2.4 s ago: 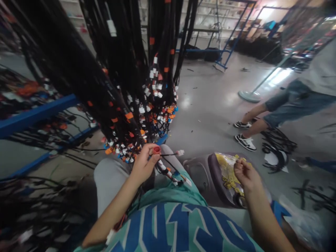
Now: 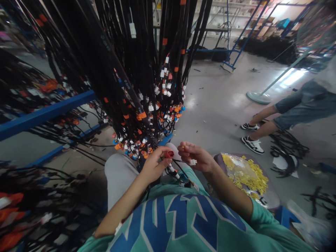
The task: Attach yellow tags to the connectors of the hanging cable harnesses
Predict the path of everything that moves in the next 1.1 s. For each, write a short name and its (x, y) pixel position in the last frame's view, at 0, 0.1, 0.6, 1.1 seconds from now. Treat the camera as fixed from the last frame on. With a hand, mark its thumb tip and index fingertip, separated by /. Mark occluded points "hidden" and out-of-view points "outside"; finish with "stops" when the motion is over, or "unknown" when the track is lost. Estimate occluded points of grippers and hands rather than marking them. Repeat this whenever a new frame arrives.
small yellow tag: (181, 147) (180, 148) (181, 147) (174, 153)
right hand: (185, 148)/(184, 148) (184, 149)/(182, 149) (183, 148)/(181, 149) (174, 154)/(176, 156)

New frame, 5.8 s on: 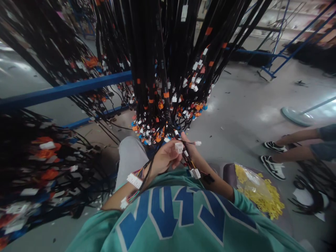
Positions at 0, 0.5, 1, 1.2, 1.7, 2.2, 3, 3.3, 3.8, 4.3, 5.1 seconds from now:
small yellow tag: hidden hidden (184, 134) (184, 134) (190, 131) (195, 134) (196, 143) (194, 148) hidden hidden hidden
left hand: (179, 153)/(182, 148) (179, 159)/(184, 153) (180, 158)/(184, 153) (181, 158)/(185, 152) (182, 158)/(184, 150) (187, 158)/(187, 151) (189, 157)/(188, 151) (190, 158)/(188, 151) (190, 158)/(187, 151) (194, 164)/(190, 158) (176, 147)/(177, 141)
right hand: (180, 133)/(174, 142) (185, 139)/(186, 131) (187, 138)/(187, 132) (189, 137)/(189, 134) (192, 135)/(193, 134) (196, 136)/(196, 134) (201, 143)/(199, 143) (198, 149)/(196, 151) (191, 152)/(191, 155) (193, 157)/(189, 154) (191, 143)/(189, 145)

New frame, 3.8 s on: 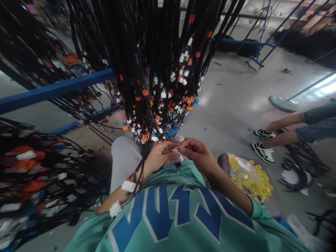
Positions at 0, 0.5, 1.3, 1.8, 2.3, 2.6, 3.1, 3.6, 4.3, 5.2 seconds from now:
black cable harness with connectors: (155, 127) (153, 129) (152, 127) (150, 129) (149, 131) (151, 129) stops
left hand: (179, 155)/(177, 148) (184, 160)/(180, 154) (163, 145)/(165, 139) (131, 140)/(138, 134) (116, 137)/(129, 135) (144, 153)/(141, 151) (140, 179)/(154, 157) (144, 156)/(149, 149) (154, 147)/(153, 149) (158, 153)/(156, 143)
right hand: (179, 149)/(180, 151) (182, 153)/(178, 151) (181, 139)/(180, 141) (153, 149)/(153, 147) (156, 146)/(156, 148) (159, 144)/(159, 148) (162, 146)/(163, 149) (161, 148)/(163, 150) (160, 150)/(163, 150) (159, 150)/(160, 151)

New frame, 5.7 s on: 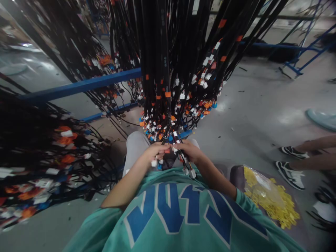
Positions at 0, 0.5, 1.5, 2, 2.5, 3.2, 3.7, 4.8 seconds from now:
black cable harness with connectors: (170, 128) (169, 127) (166, 127) (164, 129) (166, 127) (166, 126) (166, 125) (165, 123)
left hand: (169, 145)/(171, 147) (165, 140)/(167, 141) (159, 132)/(163, 137) (155, 136)/(161, 144) (155, 153)/(159, 151) (155, 157)/(153, 152) (150, 150)/(146, 147) (153, 143)/(149, 137)
right hand: (172, 147)/(174, 149) (180, 136)/(182, 142) (164, 156)/(163, 157) (166, 155)/(165, 156) (167, 154)/(164, 153) (165, 152)/(163, 151) (177, 138)/(172, 147) (187, 141)/(183, 146)

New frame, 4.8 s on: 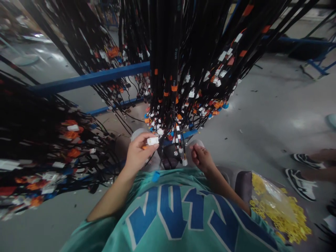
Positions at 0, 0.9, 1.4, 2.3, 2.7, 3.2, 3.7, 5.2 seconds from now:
left hand: (159, 145)/(155, 138) (179, 144)/(175, 133) (184, 155)/(179, 145) (190, 158)/(184, 148) (188, 156)/(188, 149) stops
right hand: (194, 144)/(189, 148) (193, 150)/(190, 148) (198, 150)/(196, 149) (199, 151)/(198, 148) (196, 151)/(192, 150) (193, 152)/(190, 154) stops

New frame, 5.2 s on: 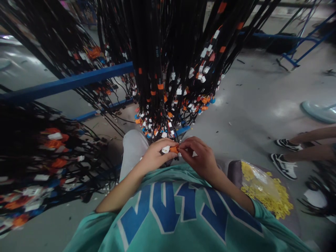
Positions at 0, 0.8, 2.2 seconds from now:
left hand: (178, 154)/(179, 148) (178, 155)/(179, 147) (174, 161)/(176, 154)
right hand: (181, 148)/(179, 151) (181, 150)/(178, 152) (179, 154)/(174, 154)

